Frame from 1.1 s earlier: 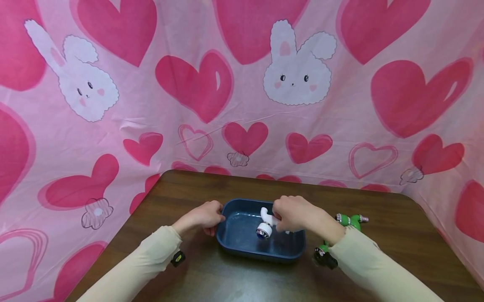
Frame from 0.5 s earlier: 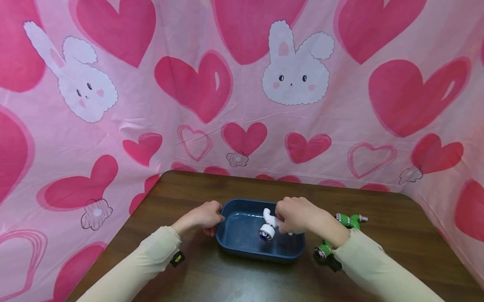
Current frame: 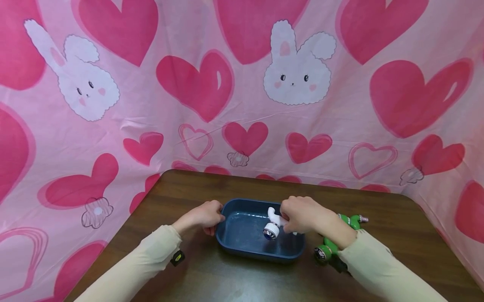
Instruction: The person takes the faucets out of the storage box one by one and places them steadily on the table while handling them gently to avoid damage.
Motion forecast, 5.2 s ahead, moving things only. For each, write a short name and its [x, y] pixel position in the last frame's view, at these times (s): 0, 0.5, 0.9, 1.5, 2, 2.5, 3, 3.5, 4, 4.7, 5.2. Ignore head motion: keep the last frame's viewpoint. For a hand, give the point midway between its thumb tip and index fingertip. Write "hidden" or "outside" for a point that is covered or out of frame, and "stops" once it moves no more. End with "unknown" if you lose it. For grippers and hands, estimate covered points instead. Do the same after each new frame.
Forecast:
white faucet with chrome nozzle: [276, 222] [280, 222] [283, 223] [286, 224] [290, 224] [294, 225] [298, 227] [302, 229] [307, 232] [314, 233] [321, 234]
right hand: [287, 230] [291, 231] [292, 233] [299, 234] [302, 235] [307, 236] [310, 239] [315, 242] [324, 244] [332, 245] [339, 246]

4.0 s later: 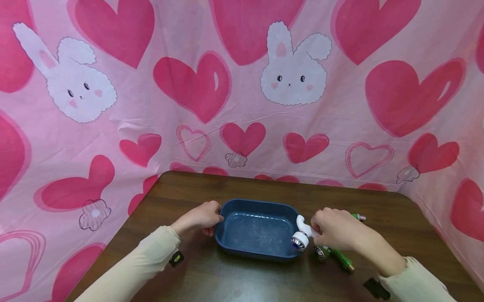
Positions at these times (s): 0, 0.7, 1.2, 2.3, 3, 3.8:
white faucet with chrome nozzle: [305, 231] [312, 232] [319, 232] [329, 238] [336, 244] [345, 249]
right hand: [322, 243] [329, 243] [336, 244] [349, 251] [353, 256] [359, 261]

